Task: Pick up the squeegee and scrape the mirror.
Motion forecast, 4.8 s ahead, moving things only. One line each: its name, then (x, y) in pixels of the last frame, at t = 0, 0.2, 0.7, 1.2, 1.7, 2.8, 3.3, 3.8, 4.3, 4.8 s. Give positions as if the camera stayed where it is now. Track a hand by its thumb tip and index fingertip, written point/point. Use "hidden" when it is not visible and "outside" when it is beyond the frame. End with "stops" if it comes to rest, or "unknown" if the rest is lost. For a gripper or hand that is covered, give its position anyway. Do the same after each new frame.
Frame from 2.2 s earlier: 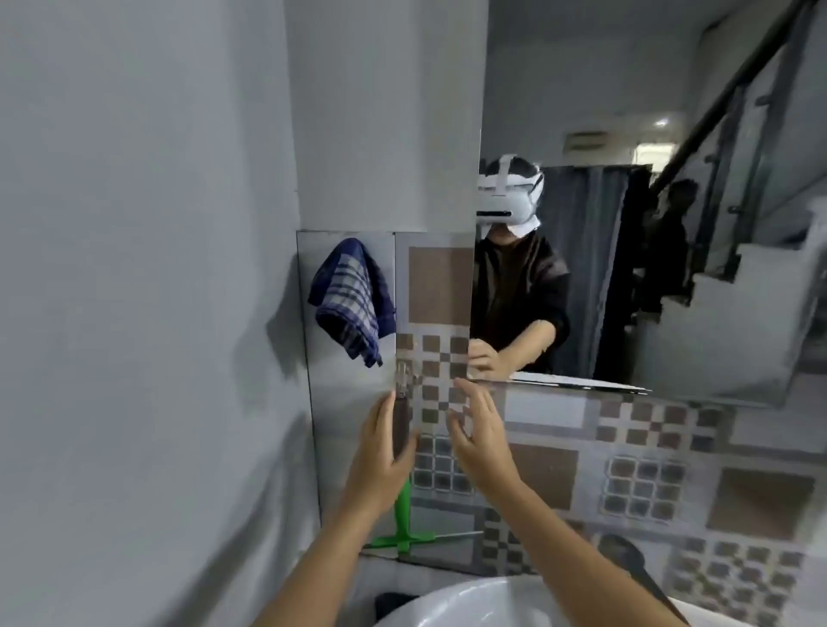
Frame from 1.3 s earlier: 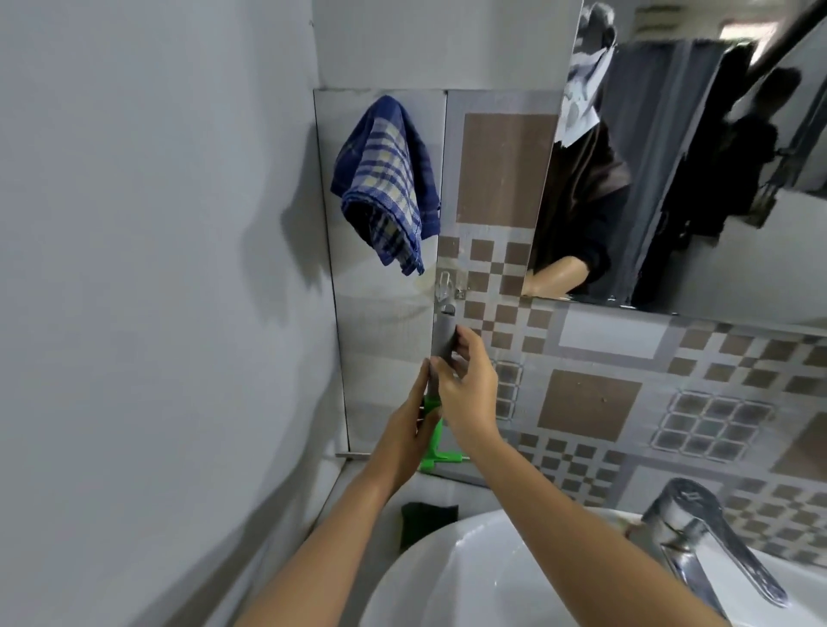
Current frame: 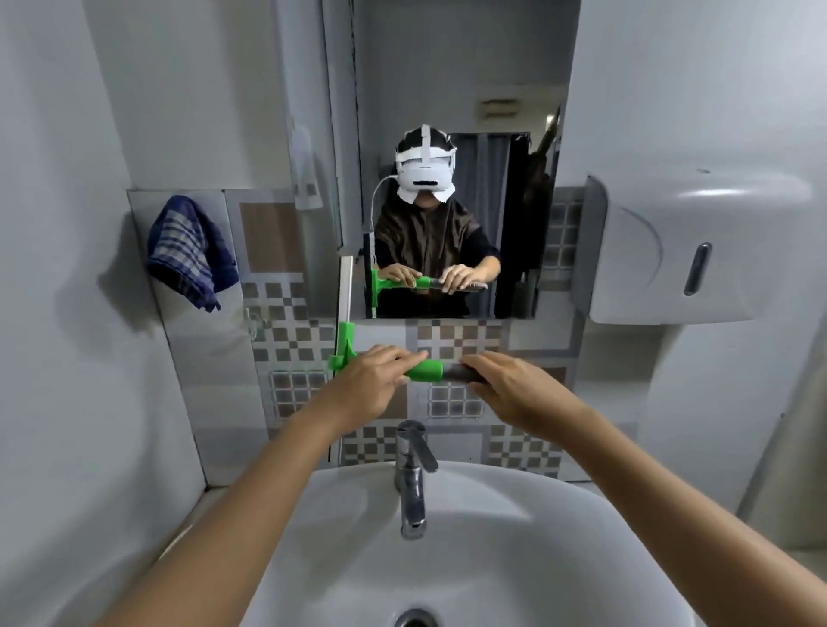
green and grey squeegee: (424, 370) (448, 355) (430, 180) outside outside outside outside (416, 14) (338, 39) (390, 42)
left hand: (400, 370)/(421, 339) (428, 358)/(443, 325) (411, 203)/(414, 172) (367, 185)/(329, 137) (370, 189)/(331, 141) (370, 191)/(332, 141) (369, 191)/(332, 142) (367, 195)/(331, 143) (366, 200)/(333, 155) (368, 221)/(334, 177)
right hand: (467, 378)/(457, 358) (462, 363)/(459, 343) (456, 211)/(459, 189) outside outside outside (513, 42)/(521, 3) (421, 50)/(452, 29) (359, 83)/(377, 44) (424, 70)/(417, 23)

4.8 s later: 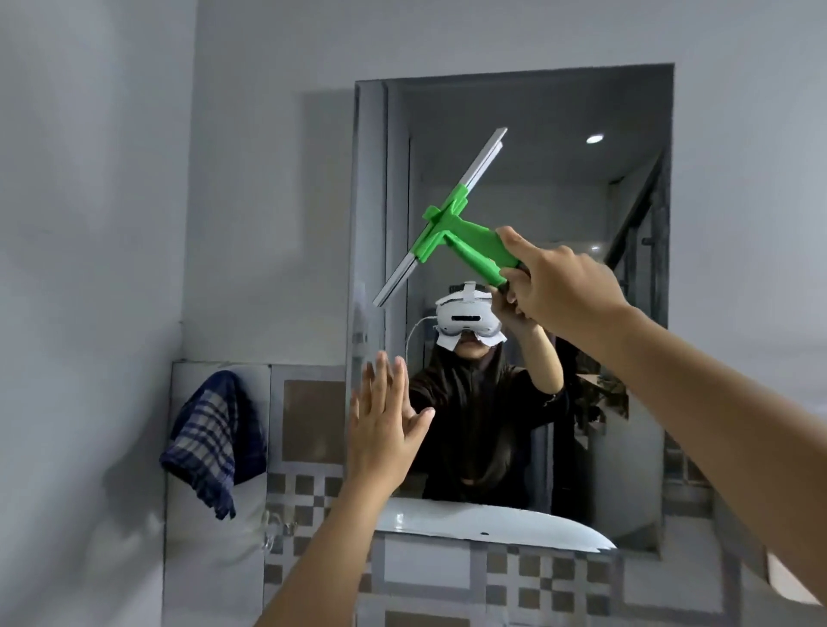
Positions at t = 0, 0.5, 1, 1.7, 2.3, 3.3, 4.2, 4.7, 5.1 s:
green and grey squeegee: (481, 240) (552, 258) (640, 315) (426, 330) (430, 341) (497, 356) (604, 415) (533, 455) (484, 471)
left hand: (430, 411)/(393, 357) (429, 412)/(396, 355) (430, 410)/(395, 355) (412, 427)/(393, 370) (426, 468)/(390, 415) (390, 449)/(366, 401) (408, 326)/(397, 279) (409, 327)/(398, 278) (400, 329)/(395, 278)
right hand: (510, 259)/(501, 217) (585, 284)/(574, 233) (650, 356)/(662, 301) (407, 366)/(452, 334) (452, 381)/(463, 330) (556, 381)/(519, 330) (618, 470)/(629, 413) (511, 494)/(547, 464) (457, 511)/(501, 482)

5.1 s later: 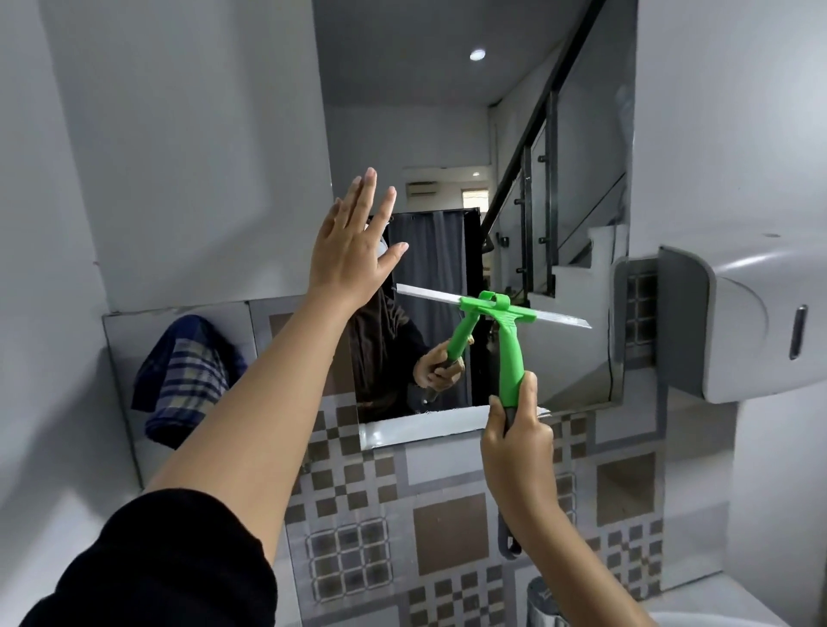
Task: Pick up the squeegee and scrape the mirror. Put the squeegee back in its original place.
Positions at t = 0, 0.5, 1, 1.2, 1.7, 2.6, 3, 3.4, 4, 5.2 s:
green and grey squeegee: (510, 362) (460, 393) (527, 390) (570, 390) (573, 409) (529, 451) (469, 479) (468, 491) (474, 530) (365, 520)
left hand: (400, 241)/(388, 184) (397, 257)/(385, 201) (407, 282)/(387, 229) (409, 281)/(386, 229) (410, 279)/(384, 227) (404, 292)/(386, 237) (400, 320)/(388, 266) (397, 342)/(386, 290) (406, 391)/(396, 346) (320, 572)/(310, 515)
right hand: (494, 401)/(525, 368) (459, 441)/(490, 391) (576, 449)/(558, 389) (606, 456)/(598, 397) (578, 455)/(596, 406) (508, 472)/(511, 465) (456, 520)/(480, 479) (460, 534)/(487, 484) (474, 574)/(488, 517) (416, 453)/(427, 416)

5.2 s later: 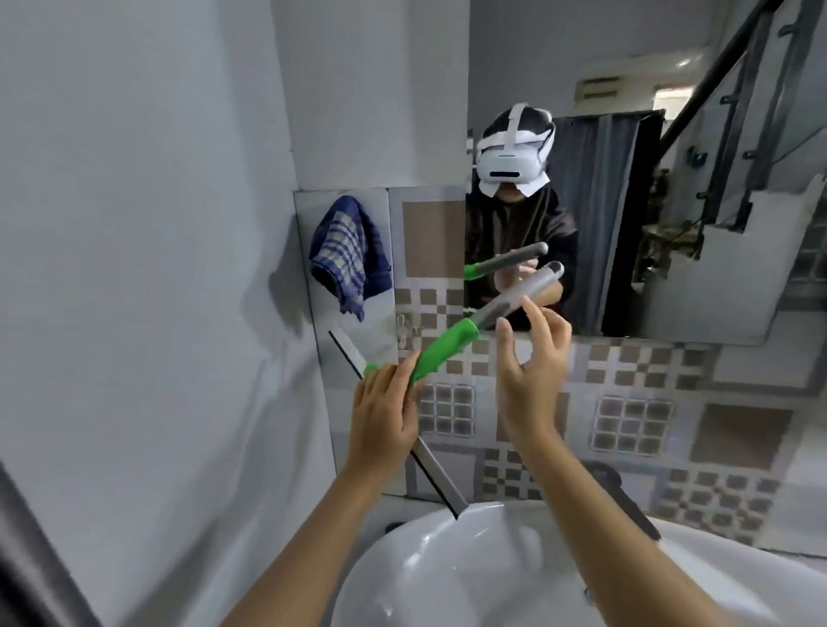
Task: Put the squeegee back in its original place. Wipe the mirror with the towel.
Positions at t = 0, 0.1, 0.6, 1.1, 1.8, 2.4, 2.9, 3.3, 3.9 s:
green and grey squeegee: (446, 346) (431, 357) (384, 391) (382, 425) (397, 442) (402, 437) (380, 398) stops
blue plaid towel: (348, 255) (348, 255) (348, 255) (348, 255) (348, 255) (348, 255) (348, 255) (346, 260) (407, 217)
left hand: (414, 385)/(413, 349) (407, 396)/(403, 360) (395, 426)/(376, 387) (396, 464)/(375, 425) (411, 477)/(389, 436) (404, 464)/(398, 431) (301, 234)/(310, 221) (341, 199)/(358, 192) (381, 160)/(389, 150)
right hand: (498, 322)/(516, 298) (472, 327)/(499, 310) (385, 357)/(396, 328) (378, 403)/(395, 369) (393, 421)/(406, 389) (396, 416)/(406, 385) (388, 279)/(390, 263) (351, 235)/(352, 231) (429, 148)/(416, 141)

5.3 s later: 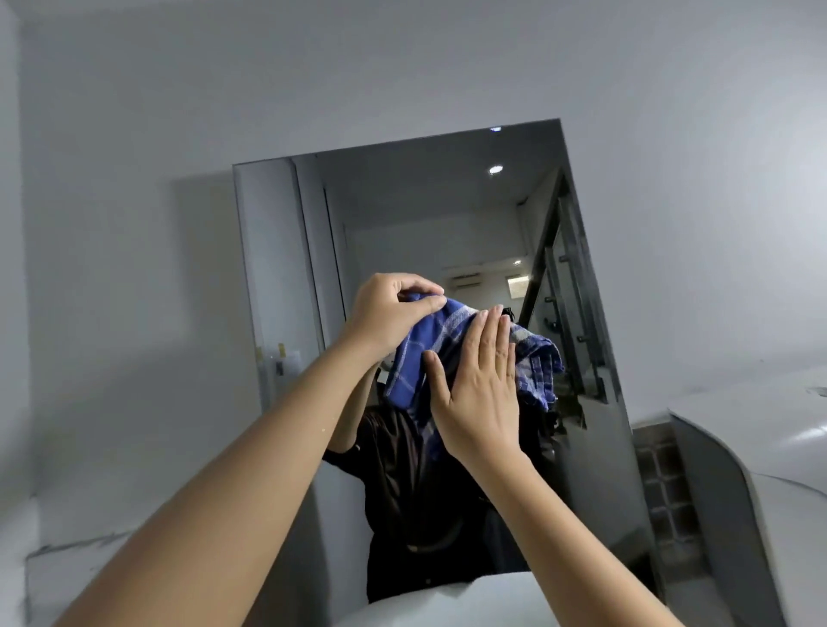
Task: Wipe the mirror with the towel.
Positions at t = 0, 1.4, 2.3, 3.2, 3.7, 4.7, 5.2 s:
blue plaid towel: (452, 349) (273, 220) (437, 274) (546, 324) (374, 347) (551, 362) (460, 434)
left hand: (442, 295)/(443, 290) (346, 414)/(320, 361) (352, 428)/(319, 374) (359, 462)/(321, 408) (354, 512)/(322, 458) (331, 403)/(310, 362) (322, 345)/(299, 297)
right hand: (430, 352)/(487, 307) (232, 261)/(214, 191) (388, 260)/(441, 212) (498, 314)/(536, 259) (308, 355)/(344, 295) (504, 378)/(512, 310) (407, 426)/(457, 382)

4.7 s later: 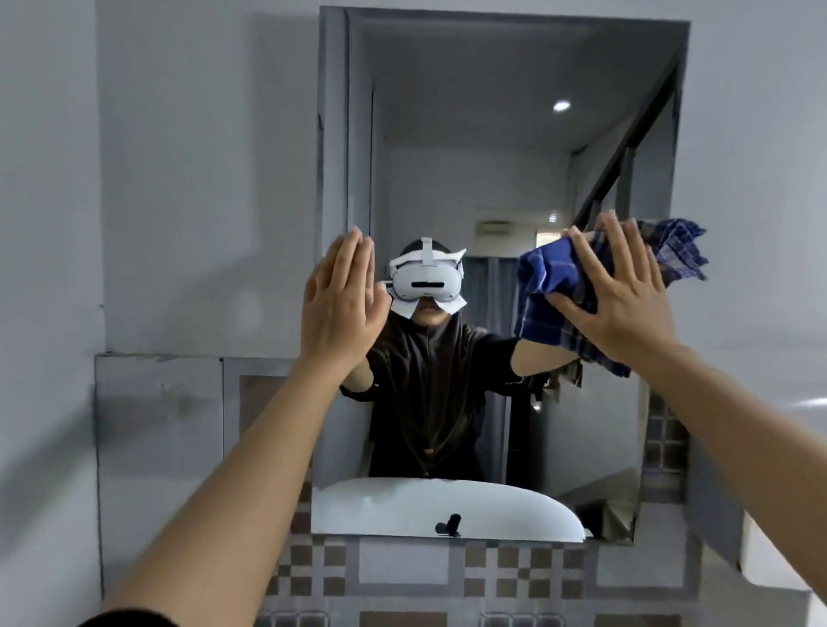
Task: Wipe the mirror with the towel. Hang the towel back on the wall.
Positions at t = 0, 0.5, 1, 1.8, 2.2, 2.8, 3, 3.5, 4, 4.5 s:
blue plaid towel: (601, 287) (490, 336) (385, 377) (393, 445) (550, 467) (414, 487) (384, 482) (366, 492) outside outside
left hand: (380, 281)/(365, 239) (380, 224)/(367, 170) (373, 245)/(363, 189) (380, 310)/(374, 254) (384, 319)/(374, 266) (340, 427)/(345, 389) (331, 457)/(335, 421) (324, 441)/(336, 425) (240, 501)/(266, 487) (138, 606)/(148, 610)
right hand: (551, 292)/(576, 228) (446, 318)/(503, 287) (343, 408)/(340, 350) (345, 459)/(367, 405) (516, 463)/(554, 416) (382, 465)/(441, 449) (342, 461)/(401, 438) (329, 484)/(383, 447) (276, 544)/(270, 490) (213, 577)/(198, 572)

